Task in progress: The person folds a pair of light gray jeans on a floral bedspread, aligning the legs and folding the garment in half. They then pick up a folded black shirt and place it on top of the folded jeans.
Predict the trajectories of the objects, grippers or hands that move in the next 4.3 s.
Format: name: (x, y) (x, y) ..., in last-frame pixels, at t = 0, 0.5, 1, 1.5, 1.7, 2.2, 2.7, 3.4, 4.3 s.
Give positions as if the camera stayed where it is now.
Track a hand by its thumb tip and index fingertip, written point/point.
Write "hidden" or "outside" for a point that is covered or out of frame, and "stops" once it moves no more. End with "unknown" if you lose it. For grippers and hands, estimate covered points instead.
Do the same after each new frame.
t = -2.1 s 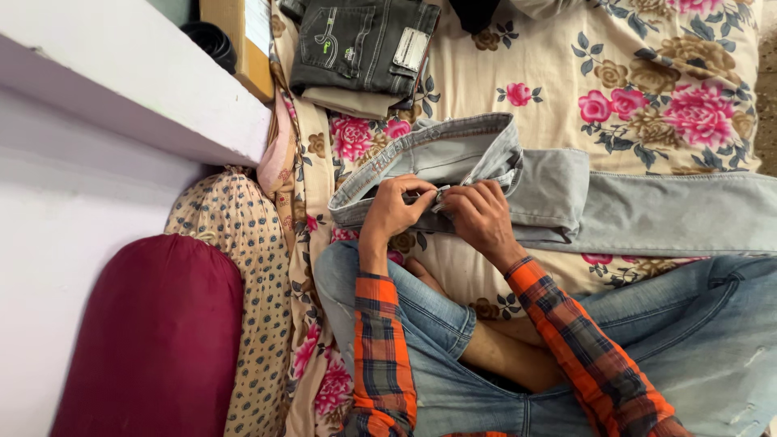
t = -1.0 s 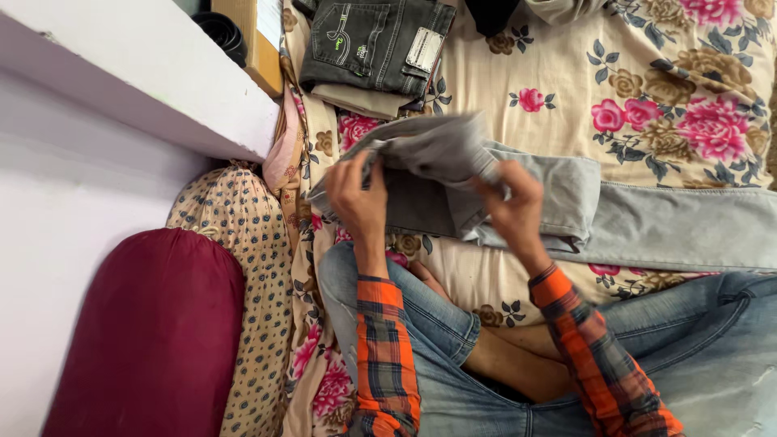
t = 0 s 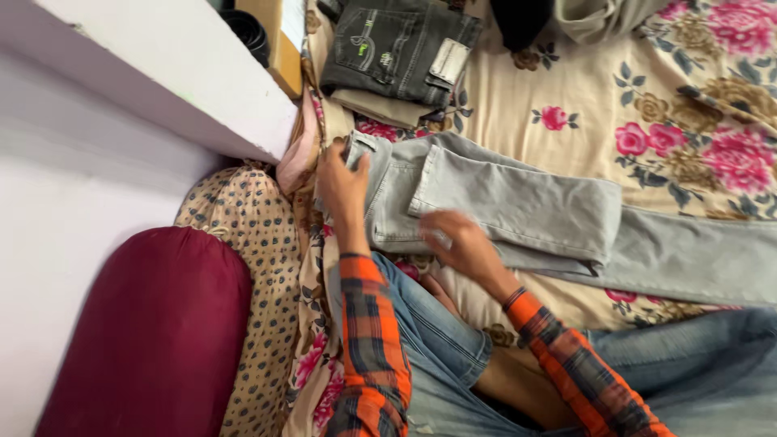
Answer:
light gray jeans: (528, 221) (518, 211) (521, 210) (539, 214) (560, 231) (530, 216) (572, 243) (575, 232) (574, 236)
left hand: (367, 154)/(343, 149) (361, 128)/(350, 135) (353, 151)/(325, 139) (352, 147)/(331, 135) (424, 179)/(405, 182) (600, 277)/(616, 242) (487, 271)/(487, 252) (359, 202)/(356, 198) (336, 207)/(316, 217)
right hand: (427, 232)/(422, 226) (405, 143)/(406, 138) (416, 139)/(417, 130) (451, 218)/(449, 203) (465, 236)/(469, 217) (571, 253)/(595, 225) (650, 274)/(679, 265) (514, 269)/(505, 266) (646, 247)/(638, 246)

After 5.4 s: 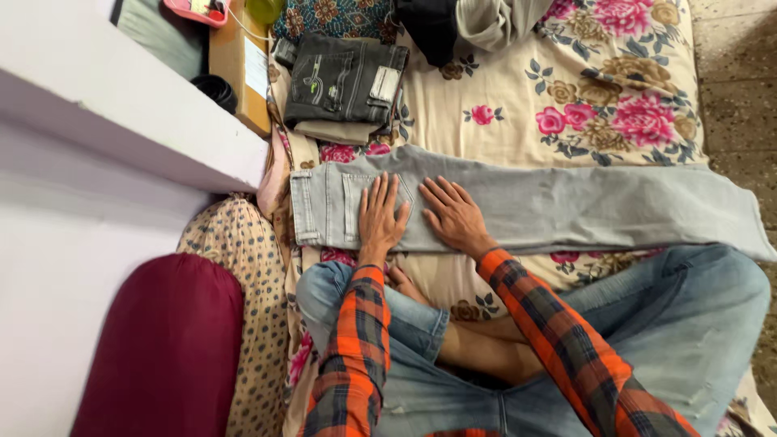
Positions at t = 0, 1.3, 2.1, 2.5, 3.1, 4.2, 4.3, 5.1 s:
light gray jeans: (516, 209) (495, 211) (507, 210) (500, 203) (511, 205) (502, 202) (495, 196) (522, 200)
left hand: (406, 205)/(393, 175) (403, 194)/(385, 167) (477, 218)/(474, 181) (486, 226)/(490, 186) (494, 229)/(499, 194) (612, 235)/(621, 197) (648, 233)/(660, 194) (662, 239)/(668, 204)
right hand: (424, 212)/(422, 184) (539, 197)/(556, 167) (559, 202)/(571, 172) (528, 220)/(537, 185) (596, 216)/(627, 191) (715, 190)/(717, 185) (772, 199)/outside outside

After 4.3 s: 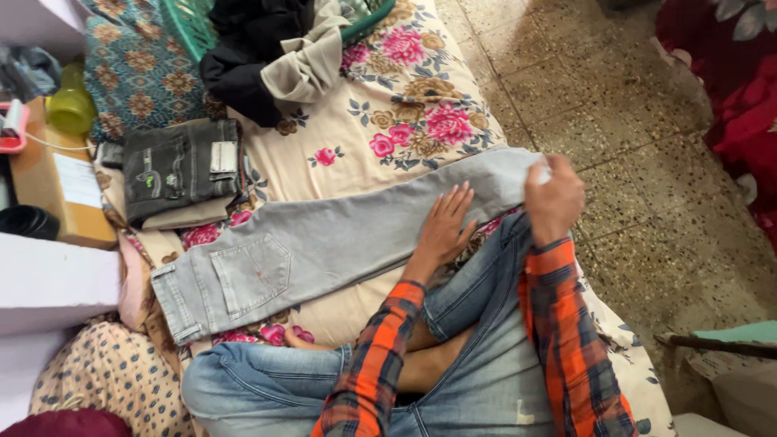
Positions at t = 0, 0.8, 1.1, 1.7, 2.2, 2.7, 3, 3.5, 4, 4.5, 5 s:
light gray jeans: (352, 237) (375, 232) (358, 239) (346, 249) (343, 255) (338, 255) (332, 257) (336, 256) (339, 250) (334, 252) (328, 248)
left hand: (475, 223)/(470, 190) (488, 223)/(482, 194) (422, 209)/(439, 198) (279, 271)/(277, 256) (265, 283)/(256, 280) (249, 293)/(228, 284) (288, 267)/(284, 248) (308, 266)/(285, 243) (302, 264)/(275, 248) (243, 296)/(220, 295) (242, 291)/(227, 300)
right hand: (536, 169)/(551, 166) (555, 158)/(562, 150) (450, 207)/(449, 176) (385, 268)/(366, 244) (380, 257)/(377, 231) (384, 245)/(370, 225) (365, 249)/(336, 234) (353, 252)/(344, 223) (356, 251)/(348, 224) (357, 256)/(338, 237) (317, 305)/(297, 294)

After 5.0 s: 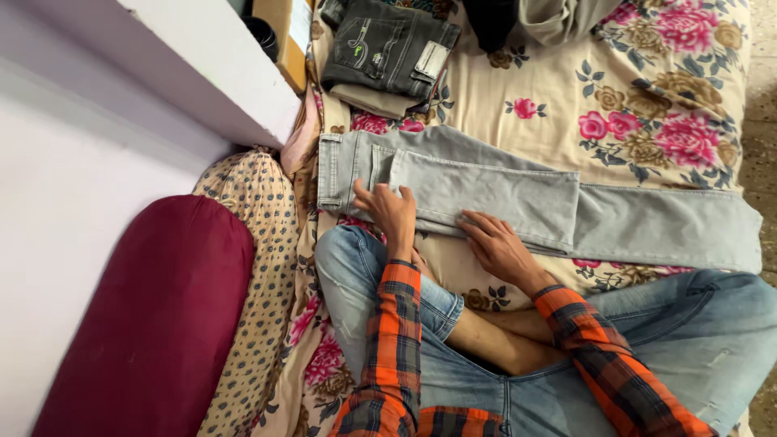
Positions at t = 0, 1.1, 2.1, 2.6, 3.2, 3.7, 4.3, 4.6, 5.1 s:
light gray jeans: (510, 198) (508, 199) (509, 198) (503, 203) (500, 190) (492, 184) (484, 175) stops
left hand: (402, 189)/(385, 189) (389, 172)/(383, 173) (357, 182)/(352, 177) (370, 175)/(370, 168) (366, 173)/(361, 168) (382, 179)/(353, 167) (366, 187)/(344, 162) (361, 187)/(344, 164) (375, 181)/(349, 175)
right hand: (470, 243)/(458, 221) (473, 241)/(464, 222) (480, 235)/(477, 219) (514, 215)/(523, 202) (421, 195)/(412, 184) (379, 149)/(368, 132) (374, 146)/(360, 144) (374, 155)/(358, 154) (383, 154)/(356, 160)

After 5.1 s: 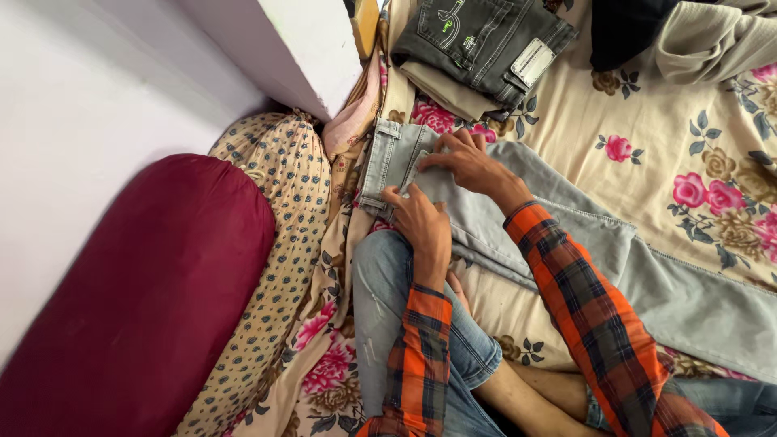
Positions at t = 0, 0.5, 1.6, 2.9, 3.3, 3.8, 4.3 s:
light gray jeans: (571, 237) (576, 234) (573, 245) (626, 297) (607, 293) (597, 290) (615, 293)
left hand: (440, 205)/(413, 190) (434, 195)/(422, 173) (452, 191)/(424, 165) (594, 343)/(640, 313) (581, 326)/(627, 309) (594, 321)/(626, 304) (592, 349)/(637, 315)
right hand: (455, 171)/(423, 170) (459, 175)/(430, 158) (458, 212)/(459, 191) (622, 364)/(637, 339) (620, 357)/(627, 351) (623, 354)/(631, 349) (618, 357)/(631, 332)

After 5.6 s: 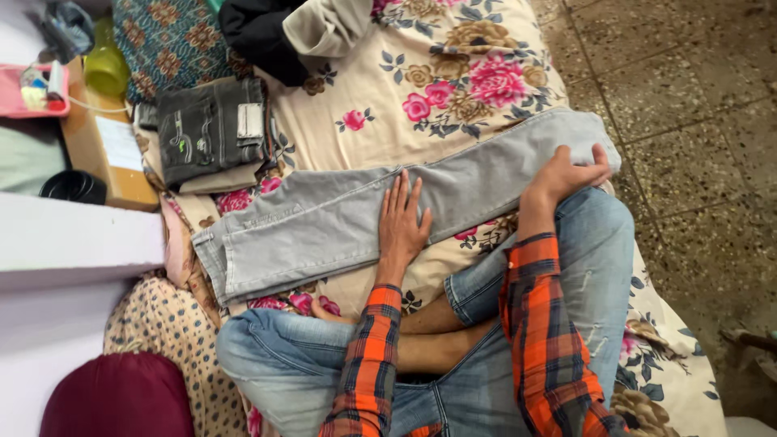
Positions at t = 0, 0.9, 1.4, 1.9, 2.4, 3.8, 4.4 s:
light gray jeans: (395, 216) (316, 238) (311, 241) (312, 232) (365, 217) (336, 207) (352, 206)
left hand: (426, 211)/(416, 178) (420, 234)/(407, 212) (418, 238)/(414, 230) (336, 245)/(375, 255) (308, 264)/(305, 272) (375, 258)/(383, 233) (333, 236)/(321, 241)
right hand: (565, 149)/(601, 148) (333, 280)/(321, 255) (401, 197)/(410, 184) (383, 198)/(388, 191) (459, 185)/(469, 171) (433, 189)/(436, 184) (443, 204)/(443, 195)

